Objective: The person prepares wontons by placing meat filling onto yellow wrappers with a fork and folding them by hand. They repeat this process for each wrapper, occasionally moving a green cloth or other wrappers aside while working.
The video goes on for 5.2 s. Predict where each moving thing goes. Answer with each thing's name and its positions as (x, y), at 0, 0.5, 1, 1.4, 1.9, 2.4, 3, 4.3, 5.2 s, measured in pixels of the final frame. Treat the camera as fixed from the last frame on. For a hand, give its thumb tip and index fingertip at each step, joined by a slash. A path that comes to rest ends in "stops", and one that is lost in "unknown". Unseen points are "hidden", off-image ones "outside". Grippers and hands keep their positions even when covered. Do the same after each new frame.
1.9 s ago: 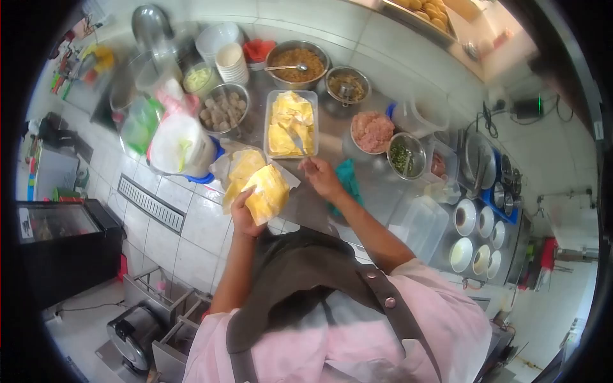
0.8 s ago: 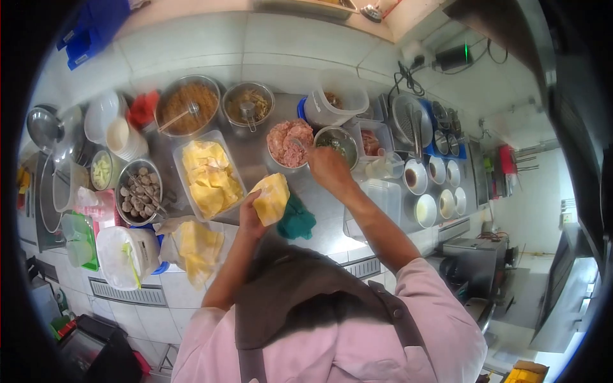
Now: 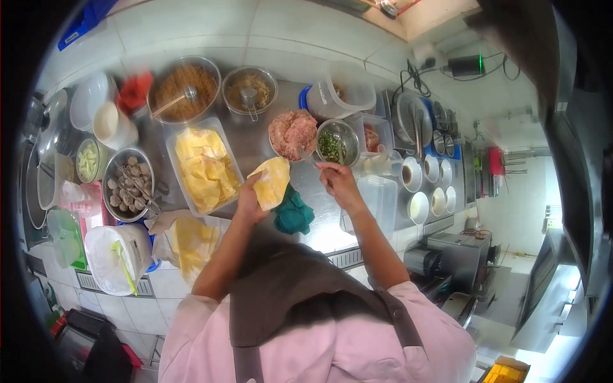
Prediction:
metal fork: (310, 162) (303, 183) (306, 178) (300, 178) (296, 181) (302, 176) (289, 181) (287, 177) (290, 184)
right hand: (323, 171)/(315, 165) (318, 193)/(309, 186) (318, 190)/(313, 181) (311, 196)/(305, 182) (315, 197)/(306, 187) (324, 198)/(315, 185) (308, 198)/(298, 184) (312, 190)/(298, 180) (313, 190)/(302, 181)

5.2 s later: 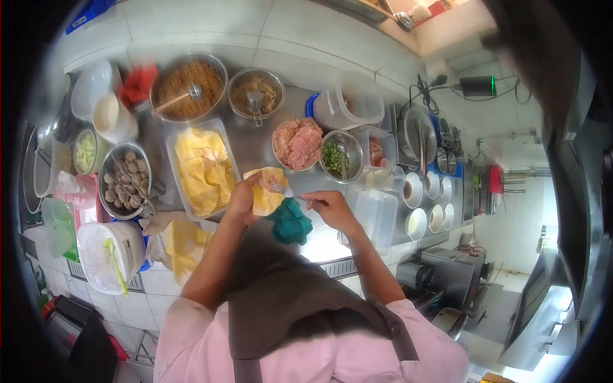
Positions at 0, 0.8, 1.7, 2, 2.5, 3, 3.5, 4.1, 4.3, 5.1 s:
metal fork: (291, 195) (320, 161) (287, 181) (284, 185) (303, 188) (301, 175) stops
stack of yellow wonton wrappers: (266, 191) (263, 187) (266, 188) (267, 183) (248, 178) (254, 193) (246, 225) (192, 246) (189, 257) (198, 262)
left hand: (260, 173)/(275, 173) (252, 170)/(267, 170) (256, 173)/(273, 169) (259, 167)/(273, 164) (250, 171)/(249, 164) (235, 177)/(257, 170) (241, 210)/(251, 203) (176, 232)/(184, 222) (172, 238)/(180, 228) (180, 242)/(198, 229)
right hand: (314, 202)/(303, 193) (328, 186)/(322, 169) (307, 197)/(302, 186) (303, 202)/(296, 190) (314, 208)/(309, 196) (303, 190)/(304, 176) (250, 225)/(253, 221) (218, 269)/(207, 267) (219, 283)/(207, 285) (217, 280)/(204, 283)

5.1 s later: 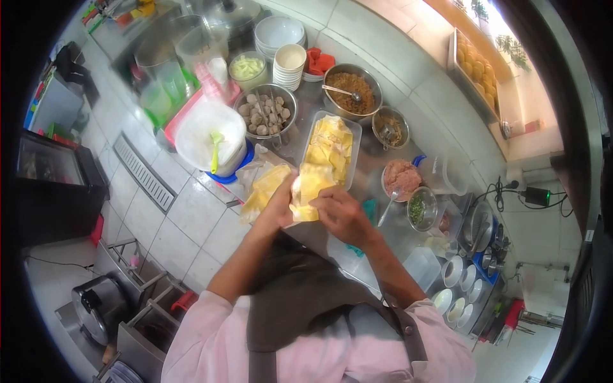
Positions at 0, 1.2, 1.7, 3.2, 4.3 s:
metal fork: (388, 208) (388, 208) (388, 208) (411, 197) (401, 203)
stack of yellow wonton wrappers: (309, 193) (280, 229) (329, 246) (361, 211) (363, 203)
left hand: (299, 174)/(318, 177) (272, 224)/(286, 212) (323, 237)/(336, 233) (353, 199)/(363, 195) (358, 192)/(367, 190)
right hand: (322, 211)/(315, 203) (295, 218)/(287, 215) (335, 233)/(343, 216) (413, 221)/(420, 206) (410, 219)/(408, 210)

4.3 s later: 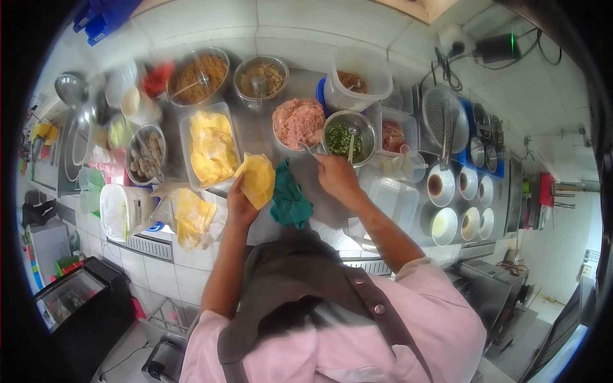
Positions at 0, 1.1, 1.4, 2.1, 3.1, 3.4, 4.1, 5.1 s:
metal fork: (309, 150) (308, 151) (296, 160) (316, 143) (305, 166) stops
stack of yellow wonton wrappers: (257, 180) (261, 176) (270, 186) (251, 201) (246, 247) (230, 263) (201, 273) (142, 308)
single yellow wonton wrapper: hidden hidden hidden hidden (267, 194) (279, 223) (274, 222) (84, 262)
green cloth: (290, 198) (290, 198) (290, 198) (290, 198) (290, 198) (290, 198) (275, 204) hidden
left hand: (242, 174)/(256, 163) (242, 171)/(259, 161) (249, 172)/(269, 162) (236, 198)/(248, 183) (224, 238)/(235, 220) (211, 259)/(214, 240) (184, 277)/(191, 260) (139, 317)/(135, 305)
right hand: (322, 165)/(317, 156) (320, 160)/(313, 158) (315, 173)/(309, 162) (331, 162)/(324, 150) (269, 179)/(267, 178) (273, 222)/(271, 204) (265, 225)/(259, 220) (97, 278)/(87, 279)

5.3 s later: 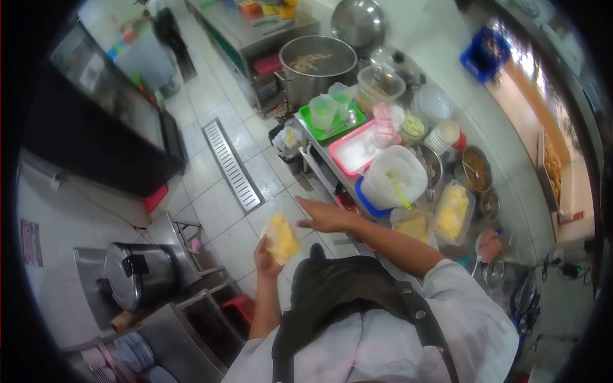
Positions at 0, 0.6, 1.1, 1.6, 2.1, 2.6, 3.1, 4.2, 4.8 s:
metal fork: (476, 263) (476, 263) (480, 262) (484, 260) (489, 260) (485, 260) stops
stack of yellow wonton wrappers: (282, 239) (404, 243) (458, 257) (469, 264) (470, 254) (474, 258) (473, 259) (470, 256) (473, 262)
yellow wonton with meat filling: hidden hidden hidden (439, 252) (438, 241) (443, 245) (444, 242) (441, 237) (440, 244)
left hand: (264, 235)/(276, 223) (400, 230)/(409, 229) (461, 246)/(463, 247) (471, 252)/(474, 254) (471, 243)/(474, 243) (477, 246)/(480, 247) (481, 251)/(478, 246) (477, 248)/(474, 243) (478, 262)/(477, 246)
right hand: (301, 220)/(293, 200) (473, 251)/(476, 246) (480, 271)/(481, 268) (483, 273)/(487, 264) (488, 275)/(493, 264) (486, 271)/(486, 263) (483, 274)/(488, 264) (480, 274)/(482, 265) (483, 264)/(483, 259)

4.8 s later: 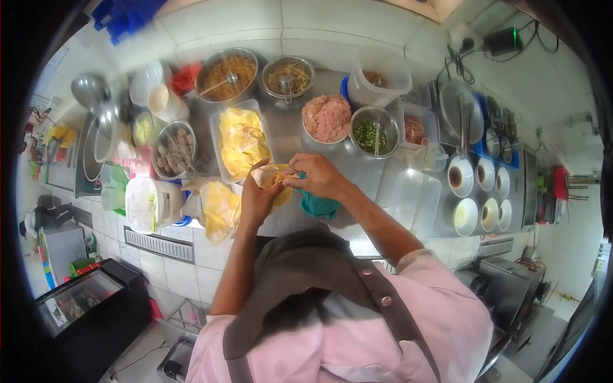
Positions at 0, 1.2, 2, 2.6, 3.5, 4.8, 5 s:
metal fork: (285, 172) (281, 172) (225, 202) (250, 155) (336, 134) (329, 150) (308, 156)
stack of yellow wonton wrappers: (279, 187) (277, 191) (239, 211) (213, 208) (261, 180) (281, 174) (287, 178)
yellow wonton with meat filling: (269, 176) (277, 176) (244, 198) (243, 141) stops
left hand: (283, 181)/(270, 162) (261, 171)/(276, 169) (218, 202)/(230, 193) (201, 210)/(209, 191) (239, 177)/(255, 163) (263, 167)/(279, 160) (268, 165)/(287, 155)
right hand: (289, 180)/(287, 172) (283, 177)/(288, 171) (244, 206)/(241, 195) (259, 164)/(257, 165) (344, 153)/(340, 139) (344, 160)/(336, 154) (328, 170)/(319, 160)

